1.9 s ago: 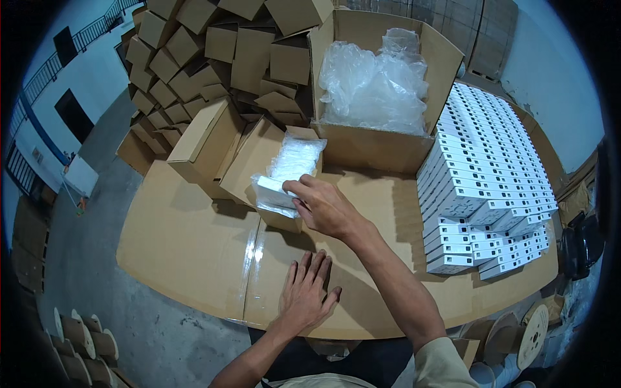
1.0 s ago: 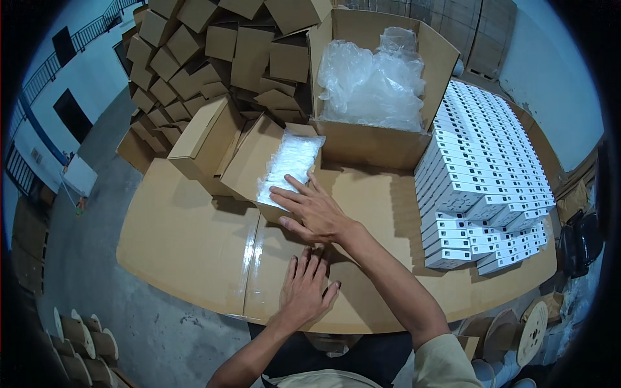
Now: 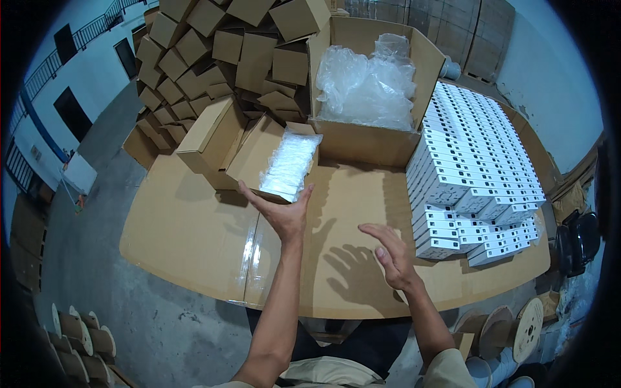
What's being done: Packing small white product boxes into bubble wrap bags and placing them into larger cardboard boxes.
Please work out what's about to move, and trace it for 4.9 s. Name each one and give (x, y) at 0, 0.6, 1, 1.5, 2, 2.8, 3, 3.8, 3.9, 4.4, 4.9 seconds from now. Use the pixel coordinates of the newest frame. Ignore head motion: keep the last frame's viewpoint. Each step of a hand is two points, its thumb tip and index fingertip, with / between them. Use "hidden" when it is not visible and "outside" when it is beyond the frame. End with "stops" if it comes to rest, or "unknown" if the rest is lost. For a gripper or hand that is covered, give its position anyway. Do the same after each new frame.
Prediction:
white product box in bubble wrap bag: (278, 190) (274, 210) (283, 239) (306, 250) hidden hidden hidden hidden hidden hidden hidden
long brown cardboard box: (279, 165) (290, 179) (324, 223) (349, 247) (347, 250) (349, 257) (349, 258) (345, 259) (345, 259) (348, 259) (350, 258)
left hand: (310, 186)/(240, 182) (295, 211)/(242, 187) (301, 257)/(266, 201) (308, 273)/(294, 223) (312, 273)/(310, 244) (312, 276)/(298, 249) (312, 278)/(301, 258) (310, 278)/(302, 263) (309, 280)/(302, 265) (318, 281)/(307, 273) (334, 288)/(325, 271)
right hand: (377, 250)/(367, 228) (369, 277)/(359, 265) (373, 268)/(374, 244) (365, 284)/(411, 226) (371, 274)/(388, 253) (383, 279)/(391, 264) (383, 288)/(395, 283) (351, 293)/(355, 287) (353, 293)/(358, 288) (354, 287)/(362, 284) (391, 281)/(390, 272)

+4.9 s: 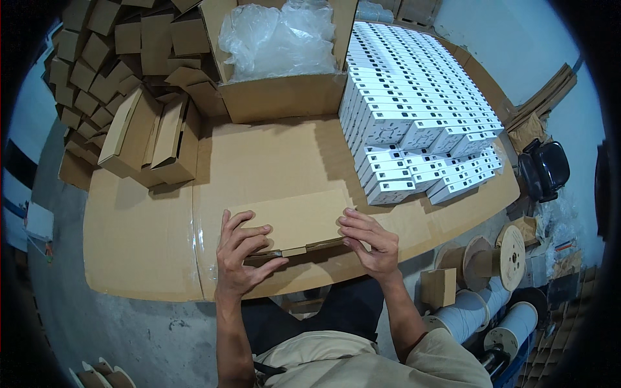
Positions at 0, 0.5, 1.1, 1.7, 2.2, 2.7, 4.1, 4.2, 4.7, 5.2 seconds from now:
long brown cardboard box: (292, 224) (290, 224) (289, 225) (290, 223) (292, 223) (272, 207) (83, 195) (85, 195) (84, 186) (85, 184)
left hand: (286, 260)/(270, 244) (288, 260)/(278, 243) (286, 258)/(282, 248) (281, 256)/(277, 248) (273, 250)/(261, 228) (259, 250)/(234, 218) (89, 207)/(75, 211) (92, 209)/(78, 212) (90, 199)/(76, 202) (89, 198)/(75, 199)
right hand: (345, 238)/(342, 229) (307, 259)/(304, 246) (304, 258)/(302, 252) (323, 247)/(326, 236) (345, 244)/(350, 225) (370, 228)/(368, 211) (361, 234)/(364, 220) stops

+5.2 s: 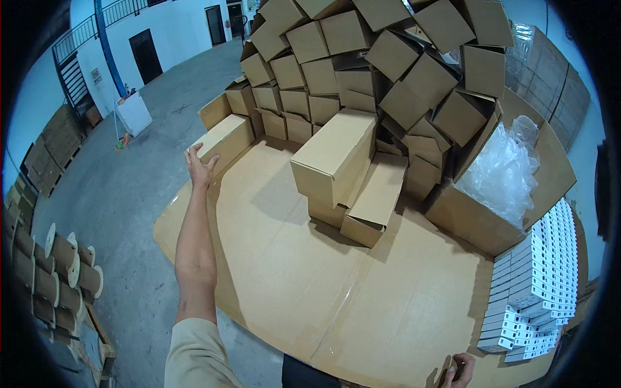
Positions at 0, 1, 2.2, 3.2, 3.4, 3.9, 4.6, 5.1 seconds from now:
long brown cardboard box: (334, 155) (334, 155) (343, 149) (449, 270) (431, 280) (420, 290) (417, 277) (426, 288)
left hand: (217, 157)/(201, 145) (217, 162)/(200, 145) (345, 172)/(326, 139) (419, 304)/(425, 278) (409, 315)/(412, 292) (373, 280)/(361, 282) (415, 359)/(437, 337) (391, 358)/(405, 350)
right hand: (452, 366)/(458, 356) (451, 366)/(456, 357) (446, 366)/(453, 357) (413, 347)/(438, 319) (394, 338)/(431, 299) (416, 326)/(434, 297) (437, 263)/(444, 238) (446, 234)/(443, 238)

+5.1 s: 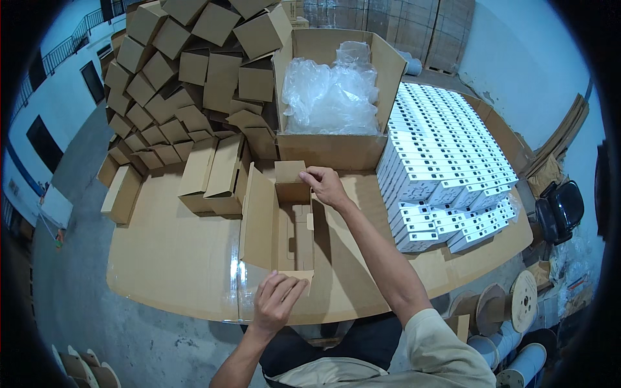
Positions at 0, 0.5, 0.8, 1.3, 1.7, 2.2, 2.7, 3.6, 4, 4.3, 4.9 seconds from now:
long brown cardboard box: (284, 223) (281, 228) (276, 223) (266, 189) stops
small white product box: hidden hidden hidden hidden hidden hidden hidden (491, 240) (479, 263) (424, 274) (336, 214)
left hand: (296, 293)/(301, 281) (303, 294)/(248, 274) (309, 266)/(258, 257) (294, 225)/(252, 214) (293, 251)/(260, 237) (317, 275)/(316, 257) (321, 250)/(324, 237) (316, 238)/(321, 227) (325, 243)/(328, 237) (337, 258)/(339, 253) (318, 222)/(319, 216)
right hand: (300, 174)/(303, 179) (302, 193)/(308, 183) (316, 215)/(317, 205) (336, 252)/(336, 240) (336, 254)/(334, 240) (362, 249)/(366, 224) (477, 243)/(488, 227) (492, 251)/(497, 237) (482, 272)/(487, 260) (431, 282)/(435, 266) (347, 233)/(347, 218)

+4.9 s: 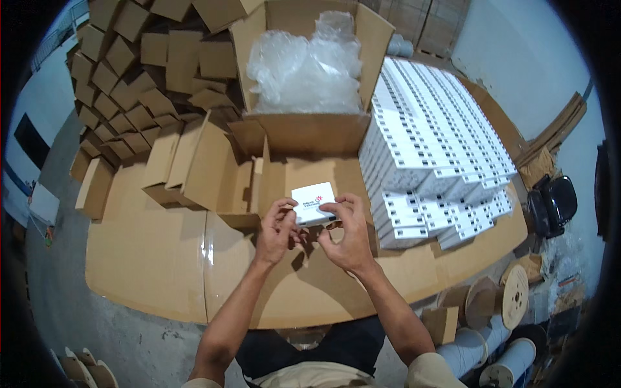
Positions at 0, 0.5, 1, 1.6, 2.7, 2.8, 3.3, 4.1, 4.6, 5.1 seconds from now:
small white product box: (313, 204) (311, 178) (310, 182) hidden (311, 180) stops
clear bubble wrap bag: (335, 27) (335, 27) (335, 27) (335, 27) (335, 26) (339, 12) outside (327, 237) (319, 242) (327, 236)
left hand: (294, 212)/(296, 205) (299, 191)/(289, 175) (295, 194)/(287, 178) (322, 143)/(311, 120) (324, 27)/(322, 17) (327, 14)/(324, 2) (312, 2)/outside (306, 232)/(304, 224) (306, 227)/(298, 215) (307, 227)/(300, 218)
right hand: (327, 225)/(327, 208) (326, 189)/(333, 173) (326, 192)/(332, 176) (335, 206)/(340, 189) (330, 210)/(335, 199) (330, 211)/(335, 199) (332, 208)/(337, 197) (337, 214)/(336, 212) (333, 222)/(336, 205) (344, 214)/(342, 209)

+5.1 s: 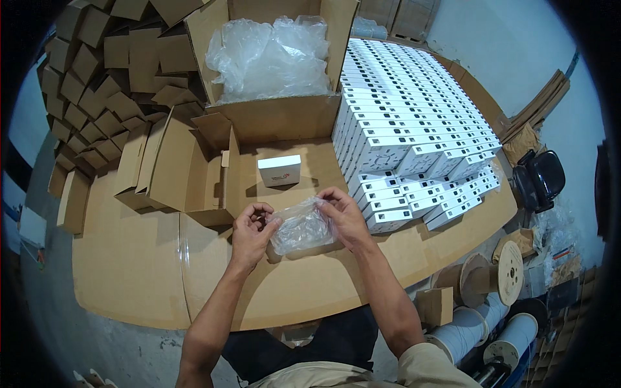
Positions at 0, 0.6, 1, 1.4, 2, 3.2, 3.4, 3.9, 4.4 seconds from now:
clear bubble wrap bag: (302, 228) (295, 220) (293, 215) (290, 205) (302, 211) (292, 234) (294, 232) (288, 234) (287, 237)
left hand: (279, 220)/(271, 212) (281, 222)/(276, 212) (270, 215)/(266, 215) (267, 212)/(261, 213) (269, 211)/(268, 199) (269, 206)/(270, 213) (273, 208)/(273, 211) (291, 221)/(280, 212) (258, 205)/(263, 212)
right hand: (317, 203)/(314, 198) (308, 201)/(305, 202) (316, 207)/(318, 190) (324, 212)/(316, 195) (319, 201)/(309, 202) (315, 204)/(310, 214) (315, 202)/(309, 211) stops

